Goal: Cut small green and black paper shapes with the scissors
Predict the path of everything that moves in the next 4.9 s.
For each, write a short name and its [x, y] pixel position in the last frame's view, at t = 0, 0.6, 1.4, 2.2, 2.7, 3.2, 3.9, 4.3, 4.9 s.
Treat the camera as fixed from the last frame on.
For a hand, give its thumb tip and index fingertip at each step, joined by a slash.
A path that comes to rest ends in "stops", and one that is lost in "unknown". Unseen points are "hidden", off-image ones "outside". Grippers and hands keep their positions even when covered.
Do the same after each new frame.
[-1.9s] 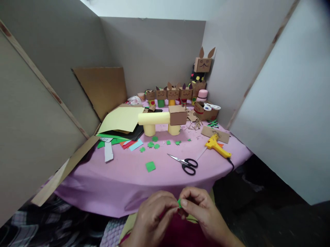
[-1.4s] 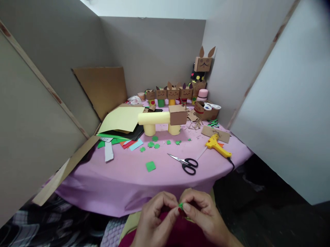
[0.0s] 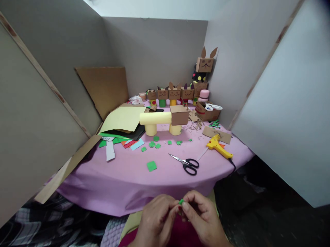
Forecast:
small green paper piece: [181, 202] [180, 200] [179, 197] [177, 181] [175, 178] [174, 178] [171, 179] [173, 186] [172, 185]
left hand: [176, 207]/[181, 213] [178, 201]/[179, 211] [177, 198]/[176, 207] [172, 182]/[174, 189] [173, 178]/[172, 186] [173, 179]/[172, 185] [169, 180]/[168, 187] [171, 183]/[170, 190] [170, 187]/[171, 192]
right hand: [182, 202]/[183, 213] [181, 202]/[183, 212] [179, 202]/[180, 210] [176, 182]/[179, 188] [174, 180]/[177, 186] [174, 178]/[176, 184] [175, 176]/[173, 180] [173, 184]/[177, 192] [173, 182]/[176, 191]

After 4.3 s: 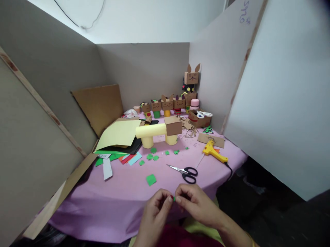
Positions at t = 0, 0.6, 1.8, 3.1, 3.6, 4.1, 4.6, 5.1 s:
small green paper piece: [174, 199] [174, 197] hidden [161, 187] [172, 195] [178, 197] [176, 201] [170, 192]
black-handled scissors: [183, 172] [183, 172] [183, 172] [184, 168] [180, 181] [183, 181] [179, 184] [183, 183]
left hand: [172, 195]/[172, 203] [171, 199]/[174, 205] [177, 204]/[179, 210] [163, 189]/[163, 197] [173, 196]/[172, 205] [178, 204]/[181, 205] [176, 204]/[178, 214] [171, 197]/[169, 202]
right hand: [174, 196]/[179, 205] [174, 194]/[178, 203] [173, 197]/[179, 207] [186, 174]/[182, 167] [171, 199]/[176, 181] [176, 195]/[180, 179] [175, 199]/[176, 183] [176, 198]/[175, 183]

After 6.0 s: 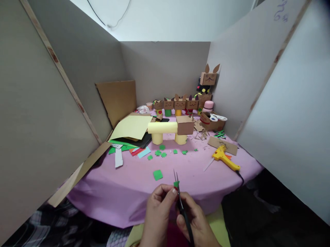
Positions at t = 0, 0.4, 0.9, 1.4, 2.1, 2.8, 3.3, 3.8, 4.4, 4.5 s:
right hand: [178, 218]/[170, 202] [178, 218]/[170, 203] [177, 219]/[170, 202] [179, 219]/[171, 203] [180, 219]/[171, 204] [180, 219]/[173, 209] [182, 223]/[178, 216] [179, 221]/[175, 211] [182, 224]/[179, 216] [183, 224]/[180, 217]

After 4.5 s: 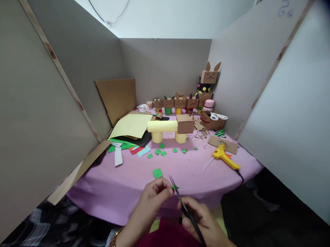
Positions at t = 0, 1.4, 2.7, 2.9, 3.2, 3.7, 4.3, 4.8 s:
small green paper piece: [175, 187] [176, 185] [176, 188] [177, 189] [176, 186] [177, 182] [175, 178] [177, 180]
black-handled scissors: [181, 201] [180, 202] [182, 203] [183, 203] [185, 202] [187, 196] [188, 176] [188, 175]
left hand: [174, 190]/[172, 194] [174, 186]/[173, 192] [177, 189]/[174, 194] [177, 190]/[173, 195] [176, 189]/[173, 192] [177, 185]/[175, 186] [177, 178]/[175, 183] [178, 182]/[177, 187]
right hand: [182, 223]/[179, 215] [177, 222]/[175, 213] [180, 223]/[178, 212] [181, 222]/[180, 215] [181, 214]/[181, 210] [183, 206]/[184, 206] [194, 187]/[189, 173] [187, 183]/[184, 186]

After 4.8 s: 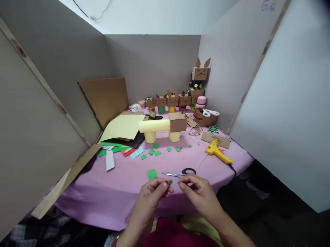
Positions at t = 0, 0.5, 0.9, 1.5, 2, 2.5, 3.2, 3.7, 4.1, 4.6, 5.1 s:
small green paper piece: [170, 181] [178, 188] [178, 187] [178, 190] [179, 192] [179, 192] [179, 193] [179, 194] [178, 193] [179, 200] [179, 197]
left hand: [171, 183]/[171, 188] [175, 196]/[182, 191] [175, 197]/[183, 191] [177, 193]/[179, 199] [180, 194]/[180, 201] [180, 194]/[181, 202] [180, 195]/[180, 192] [178, 192]/[181, 189] [178, 194]/[179, 194] [180, 198]/[178, 198] [183, 203]/[176, 202]
right hand: [180, 183]/[178, 187] [178, 190]/[176, 193] [180, 190]/[176, 191] [180, 192]/[175, 193] [180, 192]/[177, 191] [180, 192]/[178, 193] [183, 195]/[178, 197] [180, 191]/[182, 196] [181, 192]/[180, 196] [181, 193]/[180, 199] [181, 193]/[178, 203]

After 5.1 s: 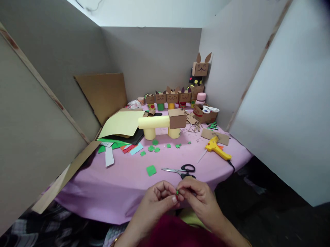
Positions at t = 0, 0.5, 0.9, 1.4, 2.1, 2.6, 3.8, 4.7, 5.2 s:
left hand: [181, 198]/[175, 197] [179, 195]/[172, 188] [177, 191]/[176, 194] [177, 189]/[174, 191] [177, 192]/[179, 198] [178, 191]/[177, 203] [178, 193]/[179, 201] [176, 189]/[175, 186] [179, 193]/[178, 188]

